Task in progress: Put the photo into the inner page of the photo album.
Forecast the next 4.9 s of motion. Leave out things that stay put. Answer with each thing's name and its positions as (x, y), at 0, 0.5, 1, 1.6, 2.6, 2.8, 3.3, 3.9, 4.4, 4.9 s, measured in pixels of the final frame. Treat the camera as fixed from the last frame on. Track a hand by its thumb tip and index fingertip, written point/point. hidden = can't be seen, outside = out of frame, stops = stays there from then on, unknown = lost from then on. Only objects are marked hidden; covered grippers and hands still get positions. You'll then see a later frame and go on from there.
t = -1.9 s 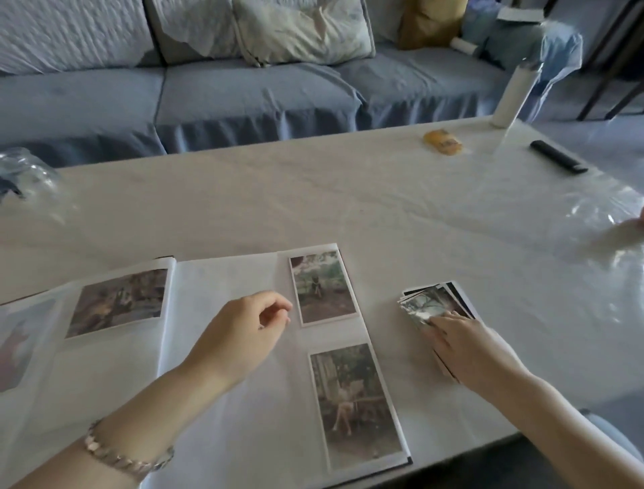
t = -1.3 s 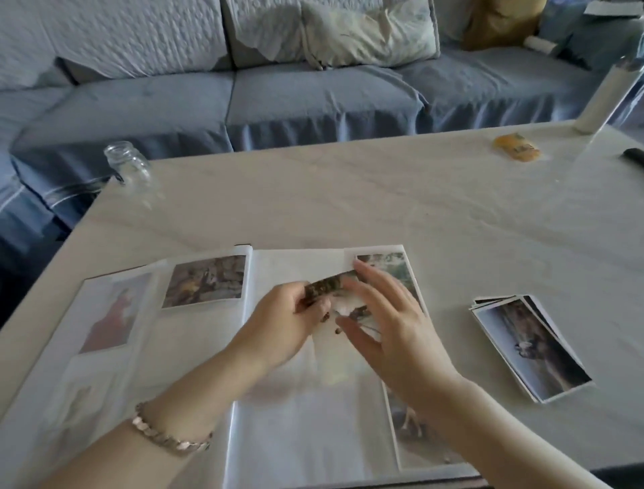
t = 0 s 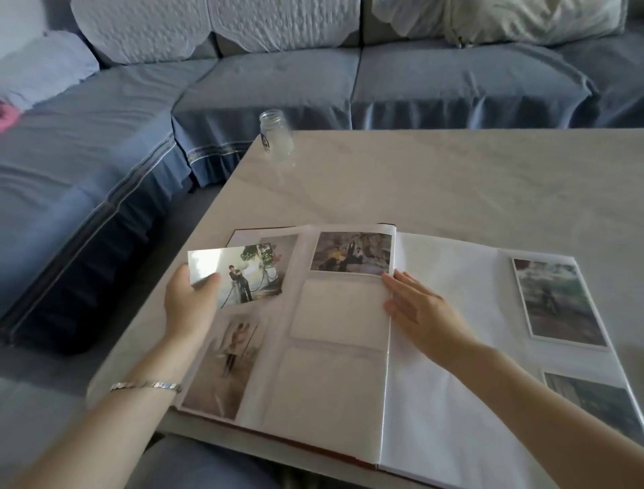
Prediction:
photo of couple by chain railing: (236, 275) (260, 310) (310, 307) (326, 307) (340, 305) stops
left hand: (217, 278)/(216, 274) (248, 302)/(250, 289) (301, 289)/(279, 268) (300, 292)/(285, 281) (300, 283)/(296, 283) (300, 279)/(296, 280) (295, 289)/(285, 287) (334, 303)/(322, 272) (505, 315)/(516, 311) (549, 332)/(578, 344)
right hand: (384, 300)/(378, 270) (384, 302)/(378, 272) (384, 300)/(379, 271) (385, 299)/(380, 269) (393, 292)/(380, 269) (393, 294)/(381, 269) (393, 297)/(383, 268) (398, 306)/(385, 278) outside outside

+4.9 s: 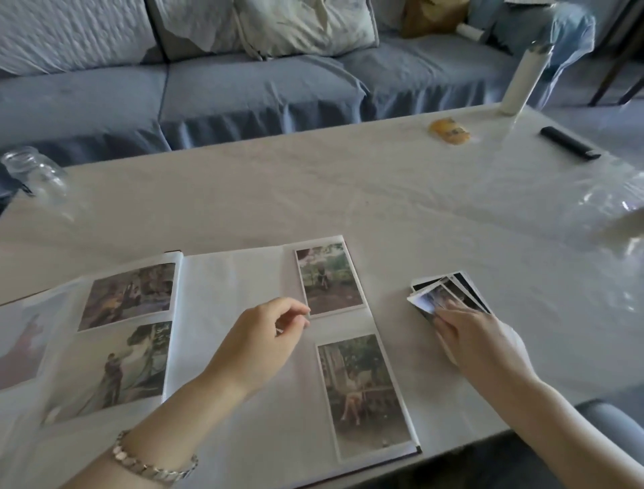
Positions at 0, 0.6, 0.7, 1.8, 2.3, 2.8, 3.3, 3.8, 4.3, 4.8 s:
photo of couple on hillside: (441, 305) (235, 364) (205, 379) outside outside outside outside outside outside outside
left hand: (302, 315)/(316, 318) (259, 333)/(246, 343) (243, 344)/(236, 338) outside outside outside outside (27, 488)/outside outside outside
right hand: (436, 311)/(427, 308) (262, 321)/(254, 290) (249, 327)/(244, 321) (141, 370)/(141, 333) stops

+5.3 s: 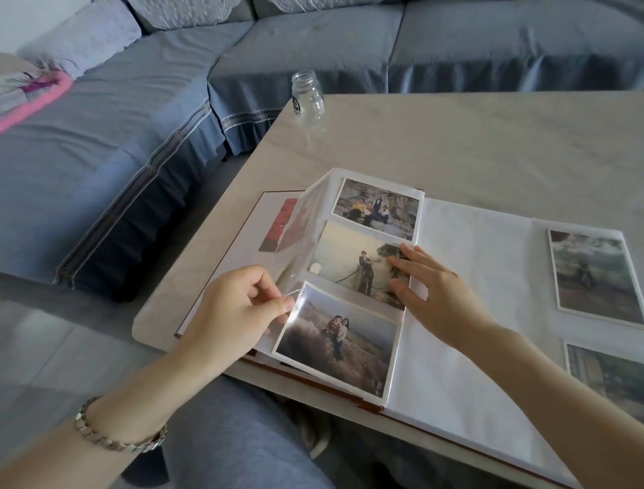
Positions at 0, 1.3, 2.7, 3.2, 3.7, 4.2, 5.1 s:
photo of couple on hillside: (336, 340) (350, 337) stops
photo of two people at doorway: hidden hidden outside (627, 299) (602, 247) (542, 246) (476, 238)
left hand: (293, 298)/(280, 306) (316, 289)/(318, 255) outside (556, 255)/(553, 250) (483, 295)/(458, 269) (487, 292)/(462, 259) (488, 293)/(463, 263)
right hand: (389, 278)/(383, 252) (394, 285)/(384, 257) outside outside/(637, 335) (627, 261)/(625, 286) (569, 260)/(582, 271) (516, 249)/(515, 244)

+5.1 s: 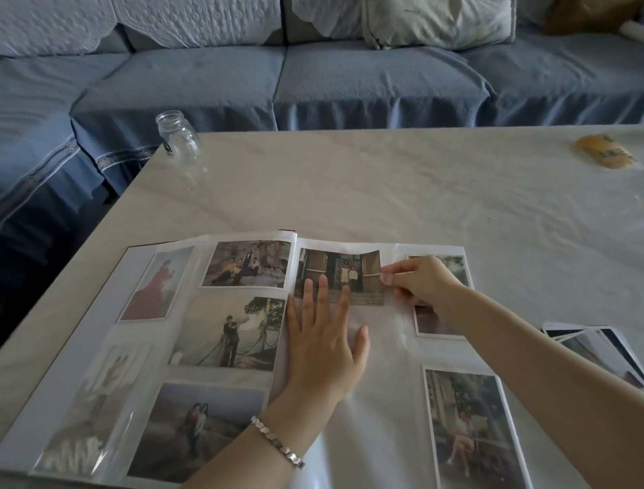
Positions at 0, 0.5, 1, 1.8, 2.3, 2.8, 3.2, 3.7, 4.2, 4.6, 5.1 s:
photo of man in white shirt: (599, 359) (599, 359) (599, 359) (608, 364) (544, 317) (448, 347) (518, 330) (442, 372) (382, 354) (371, 351) (342, 353)
left hand: (359, 327)/(339, 298) (358, 326)/(339, 299) (358, 328)/(339, 301) (370, 328)/(355, 284) (411, 291)/(407, 307) (395, 310)/(398, 339) (390, 388)/(352, 309) (373, 377)/(331, 342) (363, 353)/(350, 312) (288, 300)/(308, 278) (295, 297)/(310, 280)
right hand: (379, 278)/(378, 275) (375, 273)/(377, 275) (382, 272)/(383, 277) (563, 358)/(564, 361) (552, 330)/(532, 313) (472, 343)/(480, 302) (537, 334)/(544, 345) (463, 368)/(461, 372) (400, 340)/(397, 342) (411, 342)/(407, 332) (385, 322)/(385, 345)

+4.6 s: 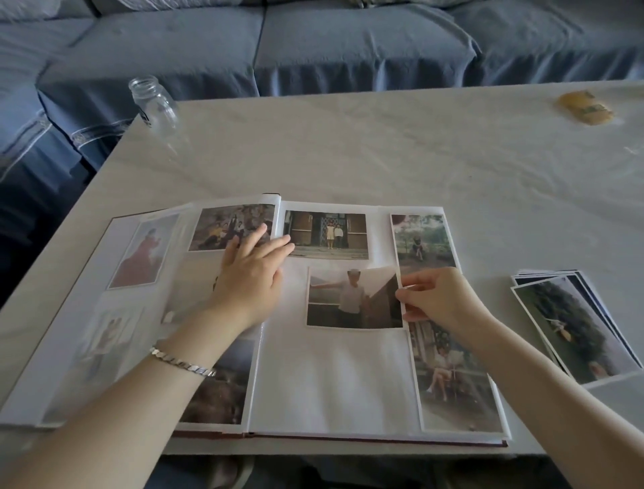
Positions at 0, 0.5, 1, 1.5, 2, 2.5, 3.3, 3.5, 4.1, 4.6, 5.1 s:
photo of man in white shirt: (353, 297) (323, 297) (321, 294) (331, 304) stops
photo of person before green bush: (574, 331) (574, 331) (574, 331) (574, 331) (574, 331) (571, 306) (442, 286) (448, 314) (447, 380) (451, 397) (385, 392)
left hand: (275, 261)/(294, 239) (281, 256)/(296, 241) (279, 258)/(295, 239) (284, 262)/(296, 239) (409, 316)/(384, 268) (396, 306)/(388, 265) (378, 265)/(388, 257) (372, 291)/(377, 274) (353, 325)/(342, 291) (351, 337)/(347, 281) (328, 303)/(344, 281)
right hand: (394, 294)/(390, 285) (369, 276)/(369, 297) (371, 291)/(374, 298) (374, 295)/(379, 296) (467, 307)/(459, 299) (541, 324)/(538, 333) (453, 294)/(472, 257) (454, 309)/(460, 312) (456, 378)/(466, 396) (454, 389)/(458, 398) (392, 379)/(393, 384)

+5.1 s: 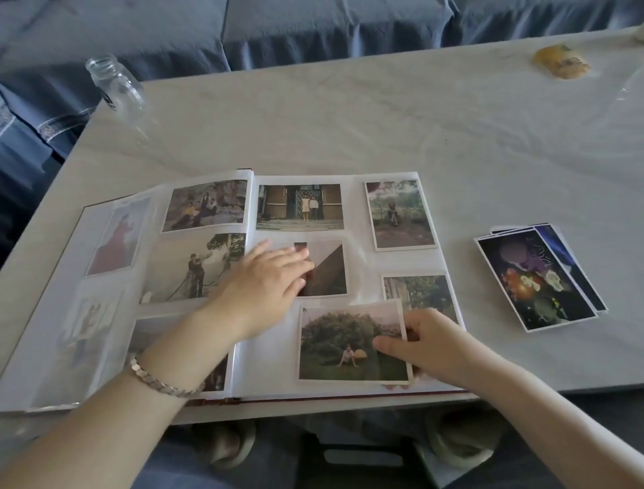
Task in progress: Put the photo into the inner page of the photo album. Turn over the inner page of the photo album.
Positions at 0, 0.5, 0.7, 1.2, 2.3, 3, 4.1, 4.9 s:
photo of person before green bush: (353, 343) (328, 346) (294, 347) (286, 348) (288, 344) (288, 344) (288, 344) hidden
dark purple photo with masks: (535, 279) (535, 279) (535, 279) (535, 279) (535, 279) (535, 279) (519, 266) (402, 232)
album inner page with plastic sleeves: (348, 278) (348, 278) (348, 278) (348, 278) (351, 282) (335, 274) (327, 284) (336, 280)
left hand: (304, 270)/(320, 249) (273, 262)/(297, 247) (273, 260)/(298, 244) (272, 262)/(297, 245) (300, 260)/(312, 246) (339, 214)/(343, 225) (322, 256)/(291, 207) (397, 233)/(401, 232)
right hand: (368, 336)/(369, 341) (374, 318)/(370, 317) (350, 322)/(345, 323) (349, 323)/(355, 323) (429, 265)/(439, 256) (350, 270)/(353, 237) (487, 280)/(518, 252) (408, 273)/(395, 252)

